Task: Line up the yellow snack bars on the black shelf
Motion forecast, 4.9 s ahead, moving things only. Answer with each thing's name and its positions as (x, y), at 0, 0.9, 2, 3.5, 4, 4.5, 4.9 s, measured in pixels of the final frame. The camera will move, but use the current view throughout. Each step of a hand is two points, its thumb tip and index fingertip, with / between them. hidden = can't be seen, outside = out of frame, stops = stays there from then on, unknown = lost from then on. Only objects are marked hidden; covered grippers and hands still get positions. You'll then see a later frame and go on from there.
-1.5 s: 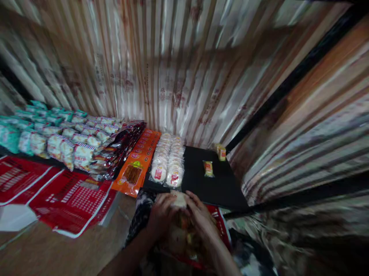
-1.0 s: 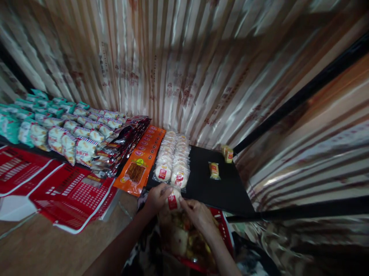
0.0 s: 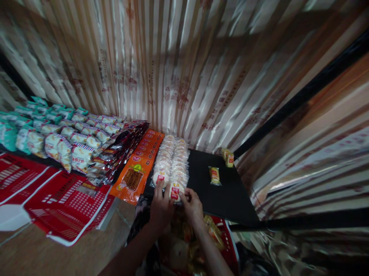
white round rice cracker packet: (176, 192) (178, 183) (178, 180) (178, 181) (178, 181) (178, 181) hidden
white round rice cracker packet: hidden hidden hidden (192, 243) (184, 235) (184, 207) (180, 189)
left hand: (174, 198)/(171, 184) (164, 189)/(163, 179) (166, 187)/(160, 174) (179, 251)/(183, 247) (172, 234)/(177, 228) (173, 211)/(177, 199) (173, 208)/(179, 195)
right hand: (181, 192)/(182, 191) (176, 188)/(178, 179) (181, 191)/(183, 180) (201, 247)/(198, 236) (194, 242)/(189, 236) (190, 208)/(188, 202) (185, 191)/(185, 188)

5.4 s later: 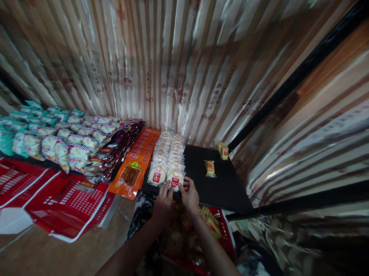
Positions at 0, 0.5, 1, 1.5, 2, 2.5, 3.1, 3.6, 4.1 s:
white round rice cracker packet: hidden hidden hidden (184, 230) (184, 225) (175, 218) (159, 187) (157, 180) (159, 177)
left hand: (171, 198)/(174, 185) (170, 215)/(174, 211) (167, 233)/(171, 231) (177, 233)/(180, 236) (167, 227)/(174, 225) (168, 215)/(173, 207) (163, 197)/(157, 182) (159, 187)/(157, 176) (160, 183)/(158, 173)
right hand: (180, 183)/(183, 178) (185, 201)/(184, 196) (182, 235)/(178, 225) unknown

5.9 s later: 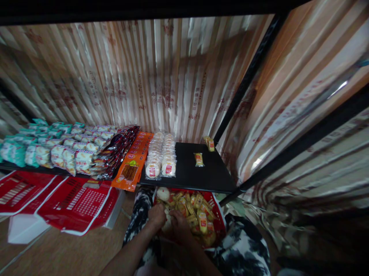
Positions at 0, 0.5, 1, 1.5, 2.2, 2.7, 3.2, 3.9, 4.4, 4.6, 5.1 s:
white round rice cracker packet: (167, 222) (170, 211) (176, 203) (172, 197) (168, 174) (168, 171) stops
white round rice cracker packet: (163, 194) (164, 194) hidden hidden hidden hidden hidden (162, 193) (168, 197) (171, 198) (179, 203)
right hand: (172, 217)/(166, 216) (169, 221)/(169, 204) (178, 203)/(179, 198) (176, 198)/(174, 196) (173, 176)/(174, 176) (172, 174)/(175, 174) (177, 177)/(179, 177) (171, 201)/(167, 192) (171, 200)/(168, 195) (174, 205)/(170, 204) (181, 206)/(179, 206)

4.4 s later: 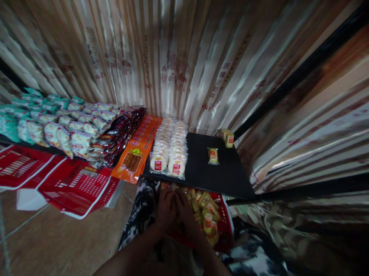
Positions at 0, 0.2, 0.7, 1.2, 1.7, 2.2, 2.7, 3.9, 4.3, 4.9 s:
white round rice cracker packet: (173, 193) (176, 196) (186, 205) (177, 193) (159, 168) (161, 166) stops
left hand: (171, 201)/(176, 195) (176, 208)/(180, 199) (176, 205)/(176, 198) (169, 195)/(169, 188) (161, 174)/(153, 162) (162, 171)/(156, 159) (164, 167)/(158, 157) (179, 221)/(171, 205) (178, 224)/(172, 208) (177, 232)/(177, 218)
right hand: (176, 197)/(173, 191) (180, 204)/(174, 200) (189, 211)/(185, 207) (182, 199)/(182, 195) (166, 172)/(165, 169) (178, 173)/(181, 163) (177, 168)/(182, 158) (203, 214)/(210, 206) (196, 220)/(196, 209) (195, 228)/(195, 210)

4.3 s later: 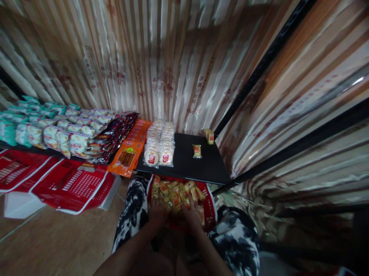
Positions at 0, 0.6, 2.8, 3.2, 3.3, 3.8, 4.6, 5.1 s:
left hand: (169, 211)/(164, 199) (168, 217)/(168, 207) (174, 200)/(176, 194) (171, 198)/(172, 190) (175, 201)/(175, 194) (175, 198)/(178, 193) (180, 202)/(185, 198) (183, 202)/(186, 200)

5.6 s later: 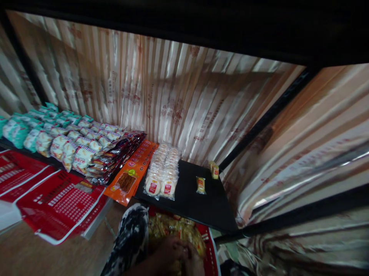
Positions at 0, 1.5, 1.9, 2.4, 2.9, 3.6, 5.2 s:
yellow snack bar: hidden (202, 189) (196, 174) (187, 163) (184, 158) (183, 155) (185, 152)
left hand: (184, 250)/(184, 248) (198, 185)/(198, 187) (195, 182)/(191, 174) (192, 173)/(190, 165) (186, 171)/(188, 165) (183, 170)/(186, 164) (160, 143)/(162, 144)
right hand: (184, 250)/(181, 246) (204, 190)/(203, 189) (195, 174)/(198, 174) (188, 165)/(190, 163) (185, 160)/(186, 158) (184, 158)/(186, 156) (173, 146)/(169, 144)

